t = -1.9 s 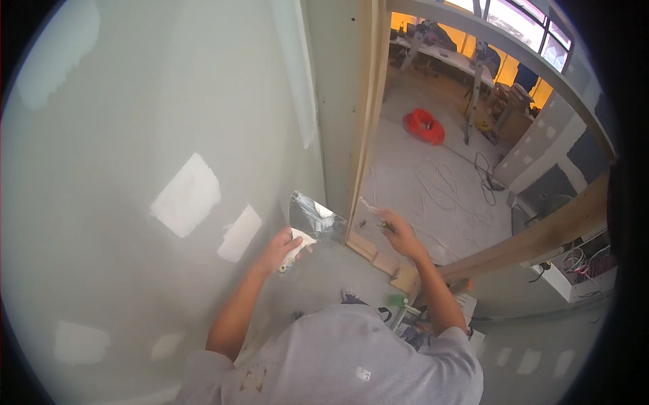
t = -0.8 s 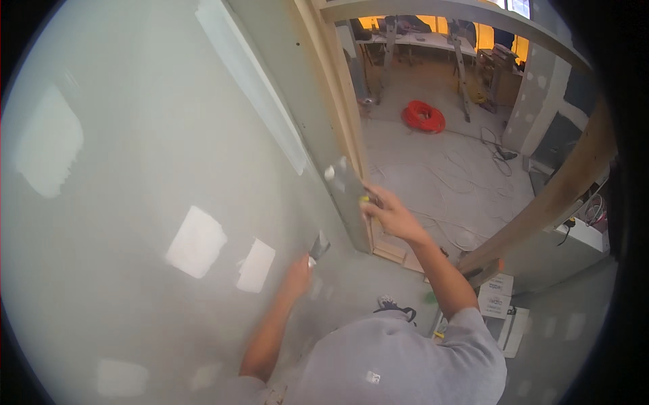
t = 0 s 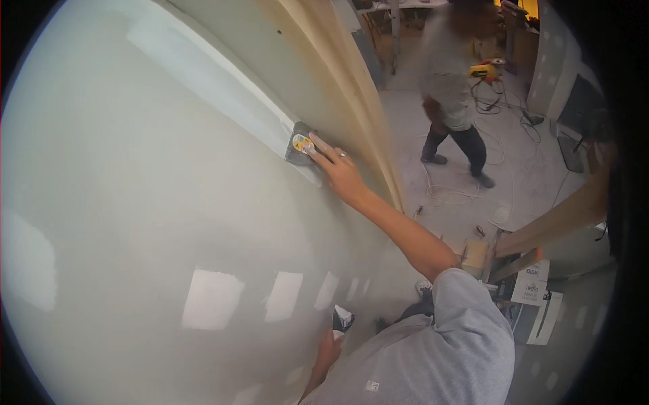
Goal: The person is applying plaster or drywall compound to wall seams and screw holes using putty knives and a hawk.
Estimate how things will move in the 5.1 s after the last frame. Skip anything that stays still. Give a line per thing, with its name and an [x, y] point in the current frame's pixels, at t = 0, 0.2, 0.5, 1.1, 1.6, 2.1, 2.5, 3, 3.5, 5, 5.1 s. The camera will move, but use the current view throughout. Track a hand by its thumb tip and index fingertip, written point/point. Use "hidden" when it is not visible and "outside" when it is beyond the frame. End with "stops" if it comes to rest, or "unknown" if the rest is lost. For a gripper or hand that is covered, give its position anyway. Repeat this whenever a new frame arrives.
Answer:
wide taping knife with plaster-covered white handle: [341, 324] [340, 327] [341, 324] [342, 321] [340, 326] [360, 324] [357, 347] [362, 357] [341, 331] [374, 361] [380, 377]
putty knife with yellow and black handle: [305, 147] [321, 162] [339, 180] [300, 134] [342, 170] [361, 245] [355, 325] [311, 285] [240, 33] [328, 301] [327, 323]
left hand: [341, 335]/[335, 329] [340, 338]/[335, 332] [340, 335]/[334, 328] [342, 332]/[336, 323] [343, 337]/[333, 329] [358, 330]/[361, 328] [356, 352]/[358, 347] [368, 358]/[367, 354] [347, 338]/[346, 334] [379, 363]/[374, 360] [387, 374]/[382, 373]
right hand: [333, 166]/[309, 147] [345, 179]/[323, 162] [361, 195]/[342, 181] [334, 156]/[305, 139] [365, 184]/[346, 172] [384, 248]/[368, 247] [372, 300]/[361, 319] [328, 267]/[315, 276] [266, 40]/[244, 35] [342, 292]/[335, 294] [333, 323]/[326, 326]

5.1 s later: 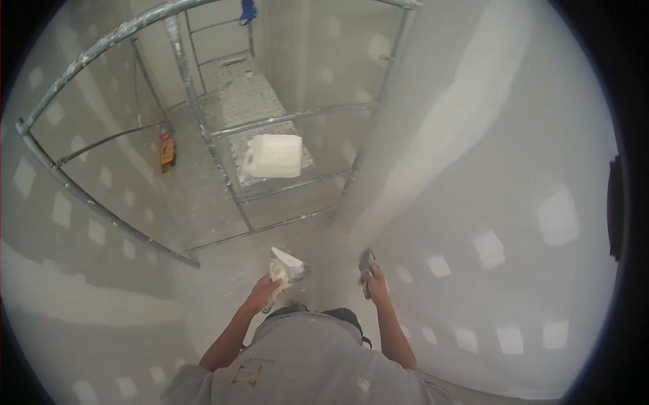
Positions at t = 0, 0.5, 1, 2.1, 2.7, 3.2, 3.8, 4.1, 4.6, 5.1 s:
wide taping knife with plaster-covered white handle: [283, 272] [257, 245] [266, 213] [270, 176] [267, 172] [266, 174] [262, 179] [266, 184] [253, 170] [251, 215]
putty knife with yellow and black handle: [366, 269] [293, 156] hidden [302, 150] [289, 161] [295, 141] [303, 133] [308, 138] [312, 164] [294, 161]
left hand: [281, 282]/[284, 276] [261, 255]/[258, 247] [273, 219]/[266, 214] [269, 181]/[270, 179] [268, 174]/[270, 172] [265, 180]/[266, 178] [260, 184]/[261, 181] [264, 191]/[262, 188] [254, 171]/[253, 168] [254, 219]/[250, 214]
right hand: [362, 274]/[364, 265] [299, 157]/[294, 152] [288, 159]/[285, 156] [302, 149]/[300, 146] [312, 152]/[300, 155] [299, 142]/[296, 139] [302, 137]/[301, 136] [301, 144]/[305, 136] [310, 163]/[316, 160] [281, 138]/[280, 138]

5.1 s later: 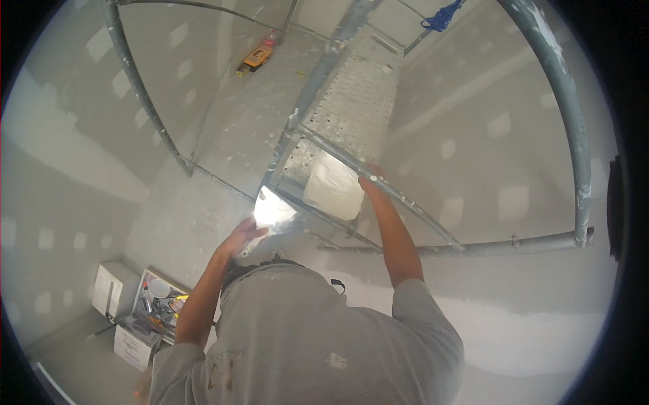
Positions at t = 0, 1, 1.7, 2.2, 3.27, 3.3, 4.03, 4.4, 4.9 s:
wide taping knife with plaster-covered white handle: [269, 218] [223, 238] [226, 238] [227, 233] [232, 241] [233, 240] [296, 219] [288, 218] [306, 199]
putty knife with yellow and black handle: [351, 196] [331, 161] [340, 174] [348, 185] [346, 183] [347, 184] [350, 223] [339, 225] [343, 219]
left hand: [268, 227]/[270, 213] [223, 248]/[225, 233] [224, 249]/[227, 234] [224, 245]/[227, 231] [228, 251]/[231, 236] [228, 250]/[232, 235] [287, 226]/[294, 215] [280, 226]/[287, 216] [301, 206]/[307, 198]
right hand: [363, 169]/[362, 167] [339, 157]/[340, 154] [334, 161]/[336, 158] [355, 190]/[349, 185] [355, 186]/[354, 183] [355, 188]/[354, 185] [350, 231]/[355, 218] [335, 245]/[337, 232] [343, 247]/[344, 229]

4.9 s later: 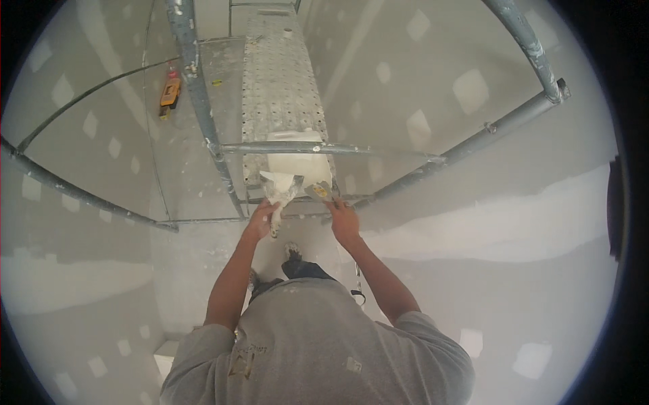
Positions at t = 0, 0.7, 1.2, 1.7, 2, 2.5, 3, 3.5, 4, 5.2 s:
wide taping knife with plaster-covered white handle: [279, 194] [279, 173] [276, 179] [299, 225] [326, 254] [377, 323] [401, 358] [394, 356] [391, 340] [391, 379]
putty knife with yellow and black handle: [321, 191] [319, 174] [327, 198] [350, 238] [354, 264] [390, 363] [382, 382] [378, 379] [381, 389] outside
left hand: [277, 204]/[279, 192] [282, 180]/[284, 173] [274, 187]/[276, 179] [286, 229]/[292, 226] [312, 253]/[319, 251] [363, 333]/[369, 325] [390, 358]/[398, 353] [392, 352]/[400, 360] [387, 332]/[392, 336] [389, 376]/[389, 377]
right hand: [336, 215]/[328, 200] [326, 198]/[321, 184] [336, 220]/[331, 206] [354, 259]/[357, 238] [368, 287]/[364, 275] [379, 371]/[388, 363] [375, 393]/[381, 382] [371, 386]/[378, 377] [372, 396]/[380, 387] outside

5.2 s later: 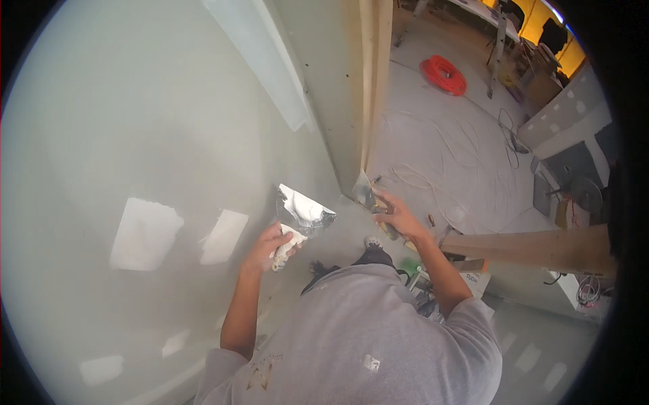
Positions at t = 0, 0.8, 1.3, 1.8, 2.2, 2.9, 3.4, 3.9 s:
wide taping knife with plaster-covered white handle: [298, 219] [302, 219] [295, 215] [289, 257] [277, 272] [247, 286] [265, 270] [268, 276]
putty knife with yellow and black handle: [375, 202] [340, 224] [344, 208] [291, 104] [289, 109] [309, 139] [266, 71] [313, 138]
left hand: [292, 233]/[297, 225] [298, 224]/[308, 205] [287, 229]/[289, 216] [287, 272]/[284, 262] [274, 286]/[271, 274] [245, 301]/[240, 291] [264, 283]/[260, 275] [266, 287]/[263, 277]
right hand: [379, 213]/[371, 191] [353, 232]/[342, 212] [358, 223]/[346, 197] [317, 139]/[299, 119] [313, 133]/[292, 113] [328, 163]/[310, 143] [296, 107]/[276, 83] [333, 165]/[318, 143]

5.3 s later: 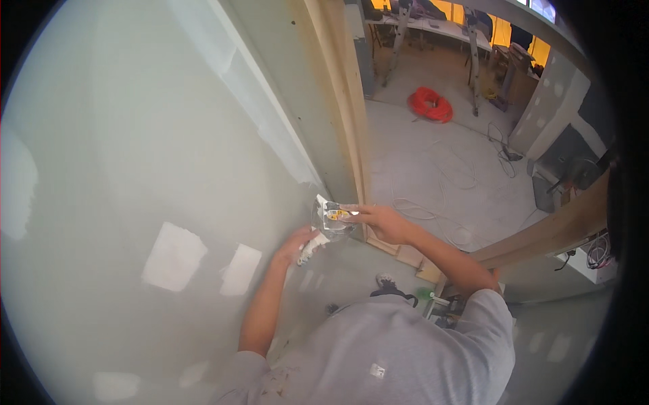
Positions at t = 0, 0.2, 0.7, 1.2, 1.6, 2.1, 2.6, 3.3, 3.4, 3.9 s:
wide taping knife with plaster-covered white handle: [322, 233] [322, 233] [316, 219] [330, 225] [308, 257] [288, 313] [274, 321] [313, 285] [320, 287] [301, 338]
putty knife with yellow and black handle: [338, 215] [344, 212] [370, 235] [353, 236] [330, 186] [307, 186] [305, 193] [346, 252] [359, 283] [360, 246]
left hand: [315, 229]/[321, 228] [317, 231]/[324, 228] [315, 235]/[310, 222] [312, 241]/[325, 225] [298, 271]/[298, 259] [283, 323]/[281, 318] [272, 332]/[265, 329] [307, 287]/[306, 286] [318, 290]/[317, 285] [295, 354]/[296, 342]
right hand: [372, 223]/[345, 215] [382, 225]/[353, 217] [380, 244]/[369, 224] [365, 242]/[350, 228] [343, 209]/[331, 190] [326, 201]/[312, 190] [322, 206]/[306, 194] [376, 265]/[357, 252] [397, 284]/[374, 281] [358, 250]/[353, 243]

